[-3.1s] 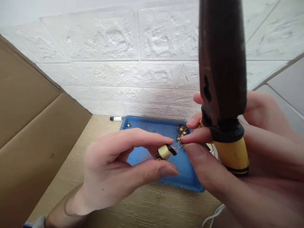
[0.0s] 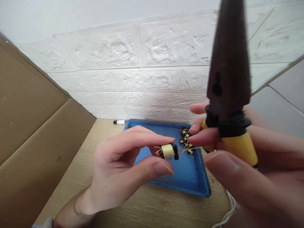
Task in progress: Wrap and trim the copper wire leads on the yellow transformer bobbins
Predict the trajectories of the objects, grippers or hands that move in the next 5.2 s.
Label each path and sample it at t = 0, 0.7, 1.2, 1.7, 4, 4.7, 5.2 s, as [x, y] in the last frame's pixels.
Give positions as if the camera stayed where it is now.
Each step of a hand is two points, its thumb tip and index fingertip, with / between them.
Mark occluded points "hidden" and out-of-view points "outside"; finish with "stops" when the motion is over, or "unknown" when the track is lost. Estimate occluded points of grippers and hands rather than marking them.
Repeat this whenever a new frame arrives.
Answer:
yellow-handled needle-nose pliers: [228, 114] [198, 128] [190, 130] [180, 134] [193, 146] [190, 147] [196, 150]
yellow transformer bobbin with copper leads: [168, 151] [171, 152] [171, 155] [165, 153] [128, 139] [126, 141] [125, 151]
left hand: [181, 164]/[185, 144] [179, 152]/[193, 149] [178, 156]/[190, 155] [180, 160]/[185, 163] [145, 144]/[137, 152] [147, 148]/[140, 154] [140, 155]/[152, 156]
right hand: [192, 142]/[189, 151] [161, 149]/[173, 148] [181, 144]/[180, 161] [173, 149]/[175, 168] [198, 150]/[196, 156] [187, 154]/[205, 167] [194, 157]/[213, 173]

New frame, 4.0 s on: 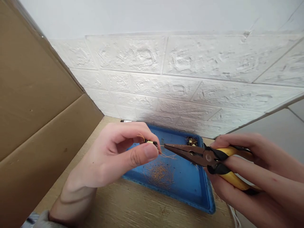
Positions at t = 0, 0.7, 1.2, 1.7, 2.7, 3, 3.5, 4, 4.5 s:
yellow-handled needle-nose pliers: [209, 160] [207, 160] [213, 164] [229, 145] [217, 154] [222, 152] [211, 158] [202, 153] [212, 155]
yellow transformer bobbin with copper leads: [151, 144] [150, 146] [153, 157] [148, 150] [163, 153] [167, 154] [171, 158] [170, 163] [175, 172]
left hand: [168, 151]/[160, 158] [174, 156]/[163, 161] [168, 163]/[183, 166] [146, 156]/[144, 162] [197, 166]/[173, 168] [197, 167]/[178, 172] [197, 178]/[177, 181] [187, 181]/[186, 182] [203, 194]/[188, 188]
right hand: [214, 165]/[213, 170] [204, 167]/[222, 184] [211, 171]/[230, 190] [228, 149]/[232, 160] [179, 158]/[190, 162] [175, 158]/[186, 161] [182, 161]/[182, 177] [187, 161]/[185, 180] [173, 165]/[181, 178]

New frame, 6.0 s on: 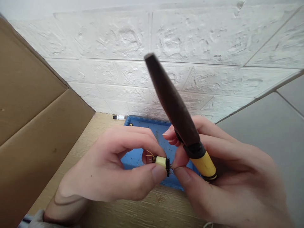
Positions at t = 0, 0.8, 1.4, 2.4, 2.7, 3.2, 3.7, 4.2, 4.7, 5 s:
yellow-handled needle-nose pliers: [192, 144] [187, 144] [184, 143] [200, 137] [198, 127] [195, 130] [197, 122] [219, 134] [200, 134] [192, 128]
yellow transformer bobbin with copper leads: [161, 163] [164, 168] [162, 167] [162, 145] [165, 143] [168, 154] [170, 157] [160, 167] [167, 169] [168, 165]
left hand: [168, 158]/[176, 177] [167, 163]/[169, 176] [165, 172]/[165, 177] [164, 146]/[171, 155] [162, 144]/[175, 147] [167, 153]/[174, 159] [171, 159]/[178, 165] [155, 147]/[173, 156] [177, 170]/[176, 164] [185, 172]/[174, 165]
right hand: [161, 159]/[169, 171] [162, 158]/[160, 164] [165, 160]/[169, 171] [162, 145]/[172, 138] [174, 138]/[180, 152] [176, 142]/[180, 162] [172, 139]/[180, 158] [174, 145]/[183, 162] [161, 151]/[169, 162] [161, 157]/[170, 163]

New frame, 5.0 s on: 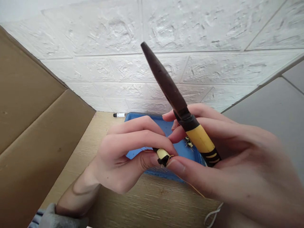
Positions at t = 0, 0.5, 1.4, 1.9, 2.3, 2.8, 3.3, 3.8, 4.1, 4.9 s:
yellow-handled needle-nose pliers: [186, 117] [185, 117] [179, 121] [176, 121] [176, 121] [176, 121] [174, 121] stops
yellow transformer bobbin with copper leads: [163, 156] [162, 158] [161, 160] [161, 160] [161, 162] [161, 161] [159, 157] [160, 163] stops
left hand: [179, 161]/[171, 156] [176, 170]/[169, 160] [186, 178]/[161, 166] [182, 172]/[168, 164] [174, 167]/[169, 159] [176, 176]/[166, 161] [168, 156]/[164, 157] [172, 172]/[166, 165] [174, 172]/[167, 161] [180, 175]/[167, 164]
right hand: [156, 148]/[164, 153] [159, 163]/[167, 158] [140, 147]/[149, 144] [152, 163]/[170, 171] [151, 163]/[168, 167] [153, 162]/[161, 161] [154, 155]/[158, 159] [154, 158]/[165, 164] [154, 161]/[158, 164] [150, 163]/[154, 164]

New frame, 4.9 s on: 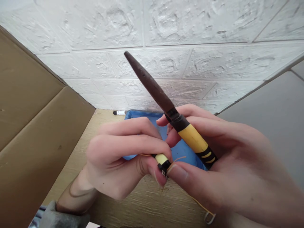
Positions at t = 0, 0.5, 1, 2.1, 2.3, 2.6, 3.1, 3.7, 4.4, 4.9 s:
yellow-handled needle-nose pliers: [176, 118] [174, 119] [173, 118] [172, 117] [172, 117] [172, 118] [169, 121] stops
yellow transformer bobbin with copper leads: [162, 161] [163, 164] [163, 164] [163, 162] [163, 162] [163, 163] [163, 164] [164, 165] stops
right hand: [152, 161]/[156, 163] [155, 165]/[162, 165] [132, 153]/[144, 134] [144, 157]/[156, 141] [158, 164]/[162, 159] [143, 160]/[151, 139] [160, 162]/[172, 163] [149, 164]/[164, 159] [143, 166]/[155, 154] [150, 174]/[170, 171]

